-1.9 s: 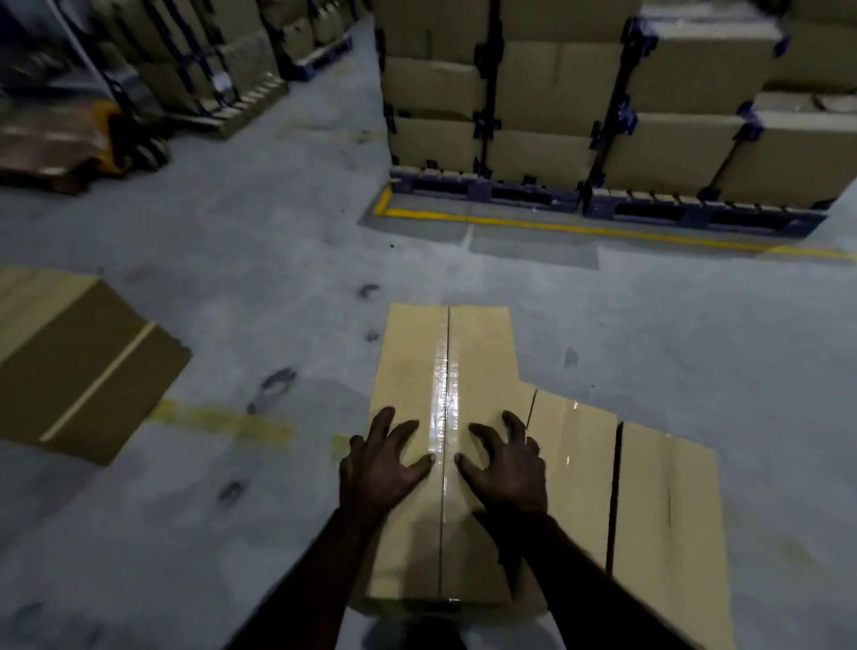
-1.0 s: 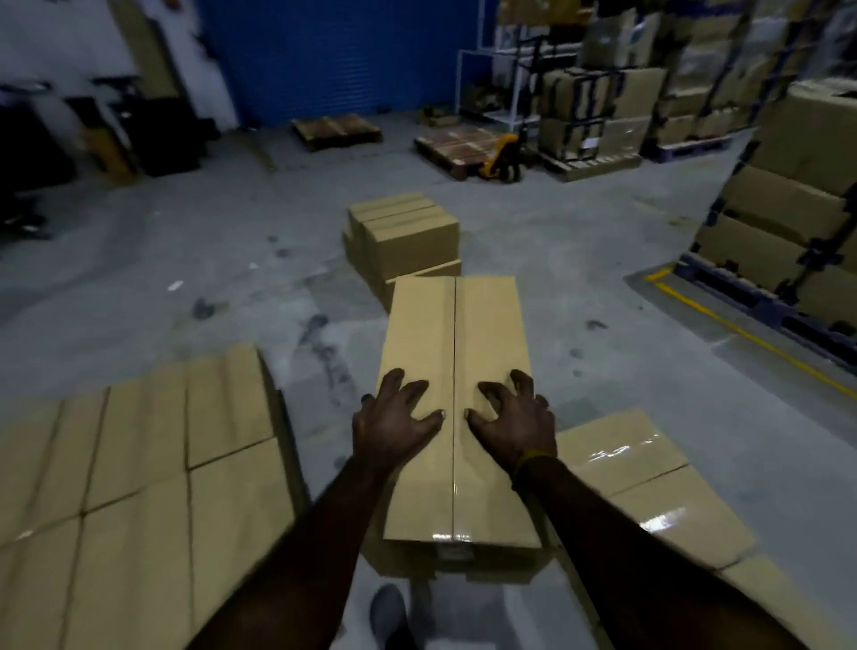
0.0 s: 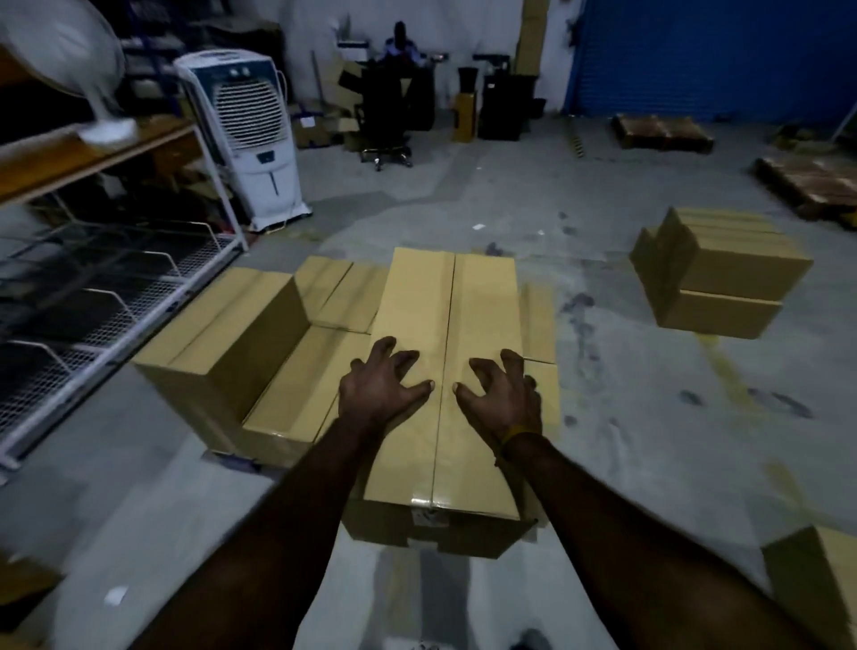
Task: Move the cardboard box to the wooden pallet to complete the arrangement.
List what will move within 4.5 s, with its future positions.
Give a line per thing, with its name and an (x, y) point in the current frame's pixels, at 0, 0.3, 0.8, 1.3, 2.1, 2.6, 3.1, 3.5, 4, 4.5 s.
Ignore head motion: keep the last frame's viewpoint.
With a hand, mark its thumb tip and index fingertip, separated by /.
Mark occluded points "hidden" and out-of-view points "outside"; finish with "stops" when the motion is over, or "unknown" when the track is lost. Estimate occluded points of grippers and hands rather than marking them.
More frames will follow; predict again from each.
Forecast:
long taped cardboard box: (445, 378) (378, 359) (322, 332) (293, 339) (285, 359) (272, 354) (272, 346) (278, 337) stops
left hand: (434, 384)/(413, 351) (357, 360)/(339, 333) (304, 322)/(293, 307) (269, 329)/(266, 315) (256, 371)/(258, 354) (222, 414)/(238, 393) (207, 396)/(223, 377) (214, 385)/(229, 367) (220, 378)/(231, 362) (220, 377)/(230, 361)
right hand: (456, 386)/(474, 362) (379, 359)/(396, 337) (323, 325)/(337, 310) (285, 333)/(302, 322) (272, 372)/(288, 357) (253, 414)/(259, 396) (254, 404)/(258, 390) (262, 392)/(264, 380) (265, 386)/(267, 375) (266, 385)/(268, 375)

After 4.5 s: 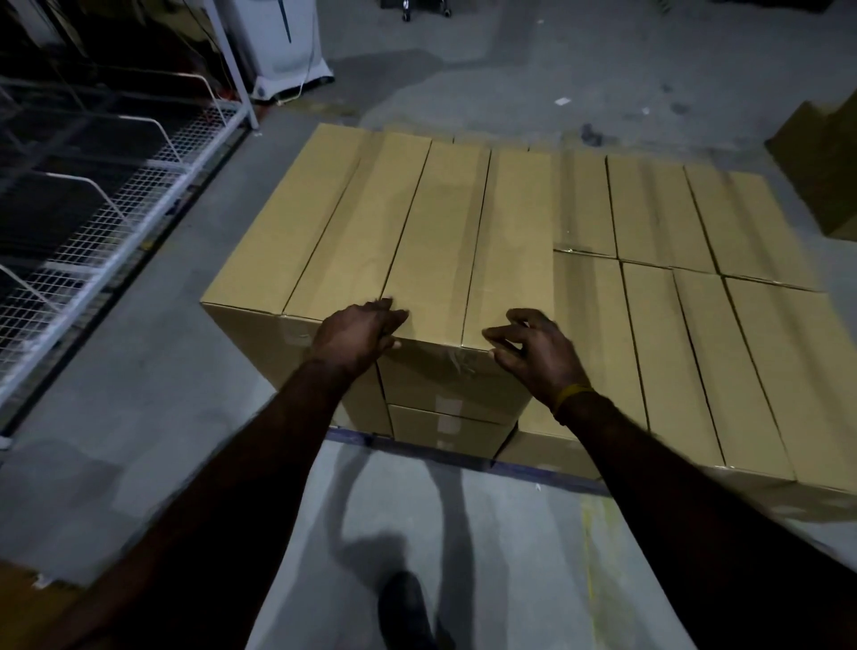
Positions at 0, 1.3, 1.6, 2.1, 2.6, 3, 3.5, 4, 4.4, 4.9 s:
left hand: (393, 337)/(403, 304) (745, 326)/(779, 255) outside unknown
right hand: (495, 353)/(490, 331) (845, 375)/outside outside unknown

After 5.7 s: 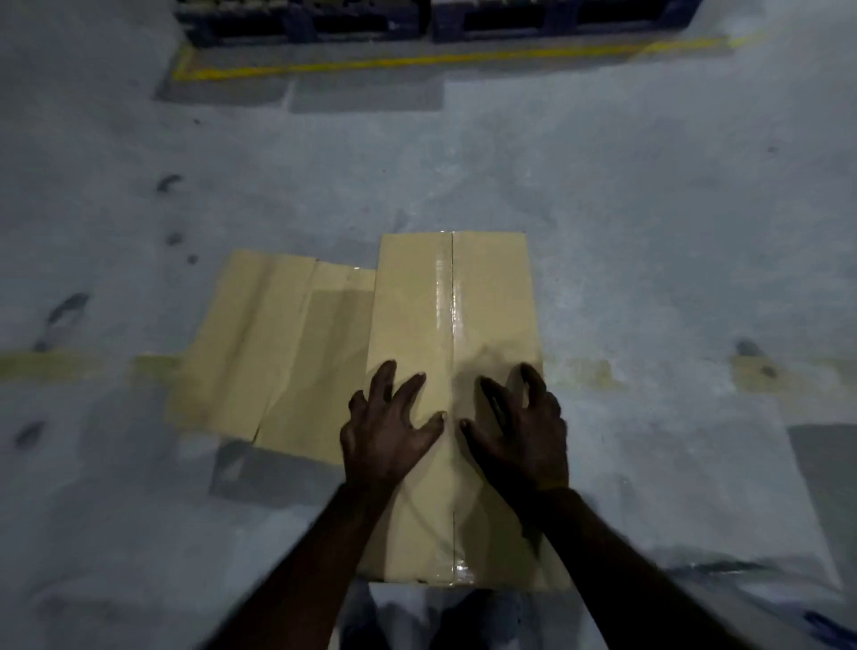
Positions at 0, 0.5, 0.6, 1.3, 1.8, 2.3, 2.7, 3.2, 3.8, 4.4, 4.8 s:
long taped cardboard box: (454, 395) outside outside hidden hidden hidden hidden hidden hidden hidden hidden
left hand: (442, 417)/(420, 374) outside outside unknown
right hand: (462, 424)/(487, 379) outside outside unknown

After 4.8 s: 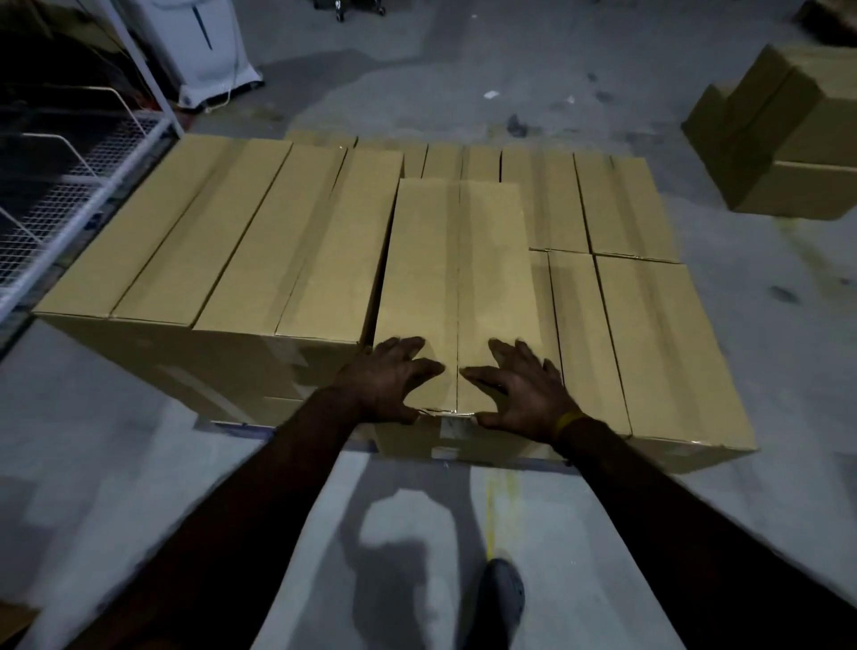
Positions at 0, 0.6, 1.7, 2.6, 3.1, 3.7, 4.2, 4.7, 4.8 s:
long taped cardboard box: (458, 292) (454, 272) (455, 252) stops
left hand: (415, 418)/(439, 361) (406, 383)/(427, 332) (414, 349)/(426, 309) (640, 458)/(652, 370) outside unknown
right hand: (475, 416)/(465, 363) (466, 389)/(459, 339) (468, 357)/(462, 312) (752, 513)/(772, 400) outside unknown

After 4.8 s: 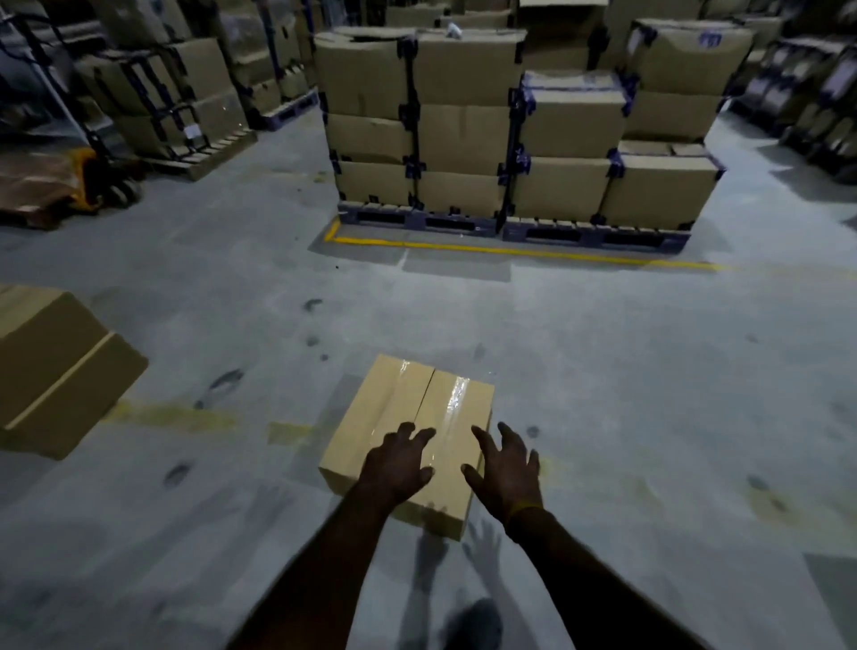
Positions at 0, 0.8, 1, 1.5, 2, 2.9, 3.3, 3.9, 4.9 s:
long taped cardboard box: (446, 440) (446, 440) (446, 440) (450, 441) (466, 434) (361, 543) outside hidden outside
left hand: (432, 467)/(431, 424) (429, 446)/(432, 425) (427, 455)/(428, 435) (439, 455)/(436, 435) (459, 443)/(452, 426) (348, 578)/(320, 535) outside unknown
right hand: (465, 461)/(480, 421) (444, 448)/(456, 432) (445, 456)/(458, 439) (450, 464)/(466, 445) (470, 446)/(481, 435) (376, 569)/(388, 518) outside outside outside

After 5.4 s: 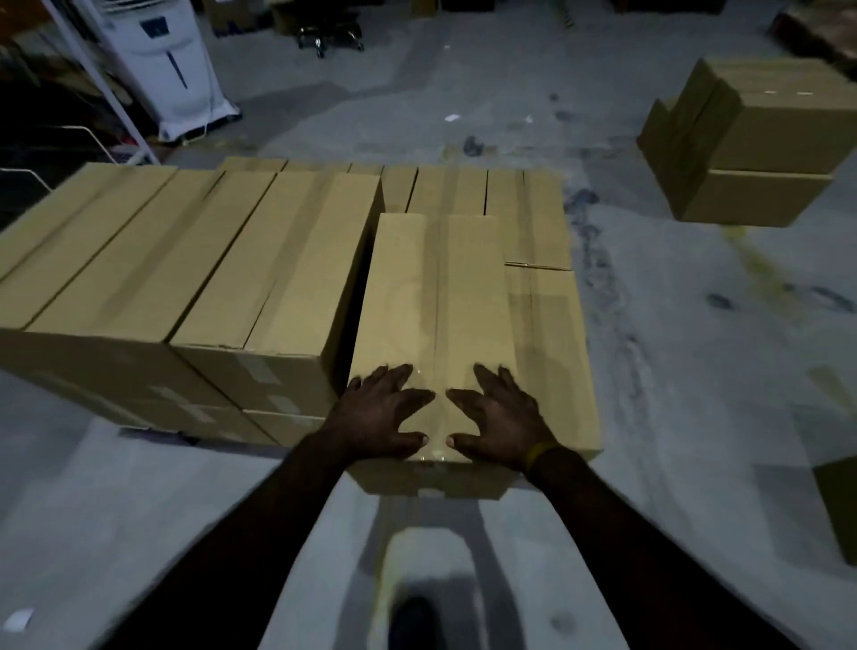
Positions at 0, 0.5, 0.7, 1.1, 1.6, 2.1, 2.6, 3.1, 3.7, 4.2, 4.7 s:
long taped cardboard box: (437, 332) (429, 328) (417, 316) (410, 291) (413, 278) (414, 274) (415, 267) (423, 268) (423, 268) hidden hidden
left hand: (427, 438)/(431, 387) (375, 445)/(410, 405) (361, 424)/(394, 386) (349, 395)/(371, 357) (355, 375)/(373, 338) (357, 366)/(377, 336) (369, 365)/(378, 334) (522, 455)/(528, 407) outside outside outside
right hand: (449, 438)/(451, 385) (467, 449)/(449, 413) (454, 430)/(438, 399) (448, 405)/(431, 377) (449, 384)/(433, 359) (452, 378)/(436, 353) (446, 371)/(436, 349) (590, 471)/(591, 417) outside outside outside

